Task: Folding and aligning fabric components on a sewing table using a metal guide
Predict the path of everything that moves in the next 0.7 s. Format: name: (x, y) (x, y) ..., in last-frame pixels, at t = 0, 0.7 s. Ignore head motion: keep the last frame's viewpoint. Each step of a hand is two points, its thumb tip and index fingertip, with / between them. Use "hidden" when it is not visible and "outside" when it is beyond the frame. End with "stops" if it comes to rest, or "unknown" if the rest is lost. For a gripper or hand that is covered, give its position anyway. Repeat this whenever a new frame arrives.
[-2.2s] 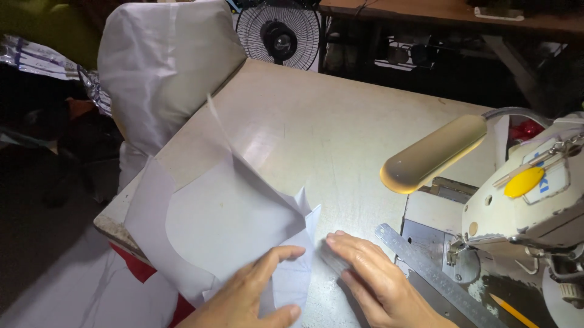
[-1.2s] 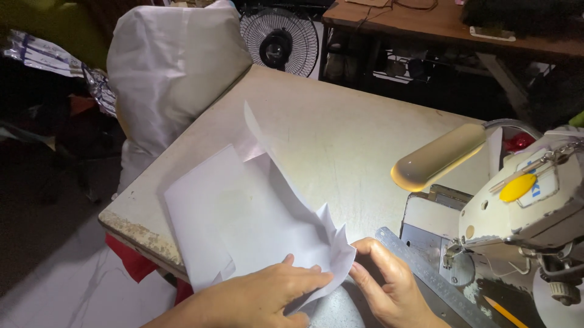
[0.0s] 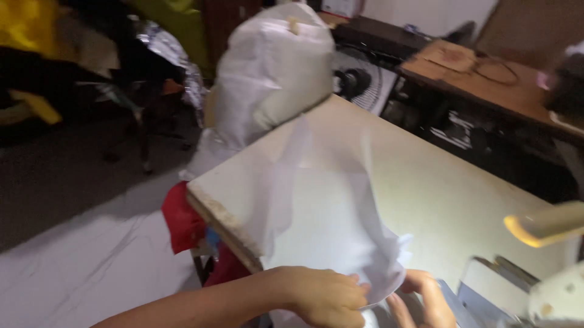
right hand: (388, 293)/(390, 278) (379, 288)/(366, 274)

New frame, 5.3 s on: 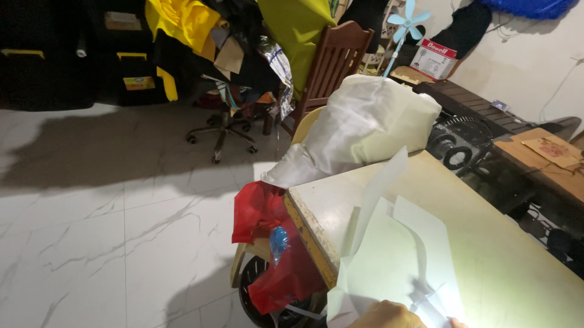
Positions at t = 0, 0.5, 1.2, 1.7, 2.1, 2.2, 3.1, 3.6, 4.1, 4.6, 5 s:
white pleated fabric piece: hidden hidden (389, 264) (422, 274) (441, 260) (442, 259) (443, 261) (427, 262) (422, 264) (427, 259) (435, 266)

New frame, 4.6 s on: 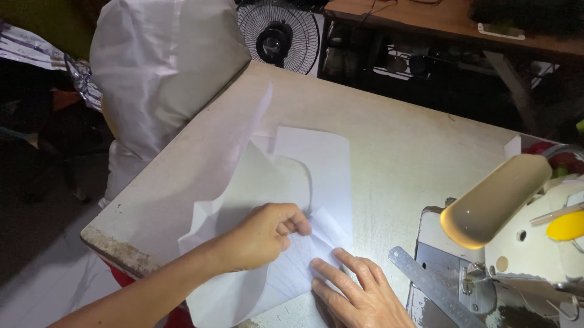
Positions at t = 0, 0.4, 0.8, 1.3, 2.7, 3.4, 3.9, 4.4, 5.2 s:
white pleated fabric piece: (274, 196) (282, 198) (283, 198) (286, 197) (287, 188) (289, 195) (287, 203) stops
left hand: (286, 241)/(304, 232) (265, 247)/(312, 235) (296, 271)/(310, 237) (295, 247)/(298, 253) (302, 244)/(298, 231) (302, 244)/(297, 241) (255, 273)/(307, 269) (265, 279)/(304, 273) (270, 274)/(305, 275)
right hand: (324, 308)/(315, 281) (323, 307)/(315, 279) (326, 300)/(314, 279) (330, 296)/(317, 279) (329, 298)/(318, 281) (330, 300)/(316, 281) (338, 294)/(321, 276) (353, 281)/(329, 264) (327, 299)/(307, 275)

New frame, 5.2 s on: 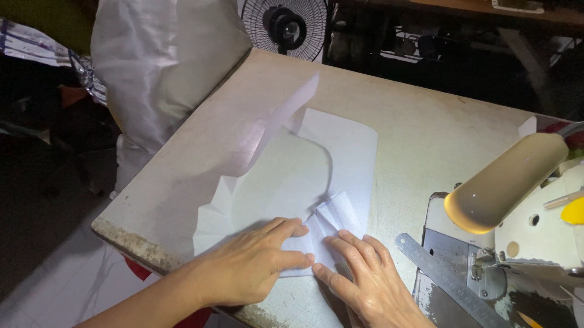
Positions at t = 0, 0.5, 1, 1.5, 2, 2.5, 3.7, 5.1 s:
white pleated fabric piece: (287, 196) (274, 221) (266, 225) (263, 228) (262, 227) (273, 223) (264, 221) (250, 220)
metal ruler: (452, 283) (414, 255) (401, 274) outside outside outside outside outside
left hand: (274, 262)/(310, 263) (281, 300)/(297, 306) (285, 305)/(310, 301) (290, 296)/(287, 293) (286, 283)/(285, 291) (301, 276)/(292, 293) (310, 287)/(291, 277) (298, 277)/(299, 254)
right hand: (332, 286)/(311, 263) (421, 267)/(419, 235) (409, 276)/(425, 285) (349, 314)/(339, 294) (319, 290)/(322, 291) outside/(353, 310) (314, 287)/(320, 273) (379, 299)/(369, 274)

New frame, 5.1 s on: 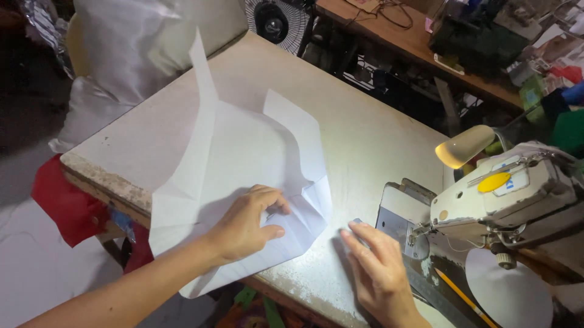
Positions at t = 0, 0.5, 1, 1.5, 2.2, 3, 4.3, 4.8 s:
white pleated fabric piece: (245, 182) (242, 189) (242, 187) (242, 189) (242, 186) (246, 186) (257, 185) (260, 185)
metal ruler: (422, 287) (418, 283) (375, 243) (371, 248) (443, 305) (464, 318) (428, 281) (428, 281)
left hand: (282, 237)/(285, 217) (284, 234)/(298, 221) (285, 233)/(300, 236) (281, 229)/(300, 238) (269, 229)/(301, 238) (280, 230)/(302, 240) (295, 221)/(295, 223) (304, 215)/(301, 220)
right hand: (350, 254)/(349, 230) (334, 265)/(317, 245) (380, 252)/(386, 228) (380, 259)/(384, 255) (340, 266)/(324, 245) (342, 263)/(335, 254) (327, 250)/(318, 229) (336, 263)/(326, 248)

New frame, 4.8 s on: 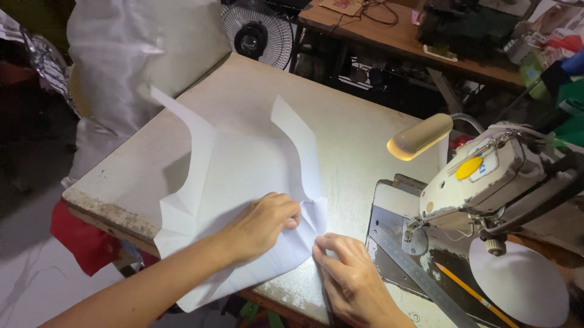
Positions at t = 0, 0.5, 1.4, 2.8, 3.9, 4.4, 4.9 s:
white pleated fabric piece: (245, 196) (242, 197) (249, 198) (247, 174) stops
left hand: (293, 220)/(290, 226) (289, 220)/(283, 228) (274, 246)/(259, 257) (283, 208)/(269, 201) (279, 210)/(261, 202) (281, 214)/(264, 206) (282, 217)/(269, 208)
right hand: (324, 265)/(312, 251) (314, 272)/(303, 250) (331, 258)/(328, 235) (319, 212)/(319, 210) (316, 226)/(296, 216) (313, 227)/(293, 222) (310, 228)/(290, 224)

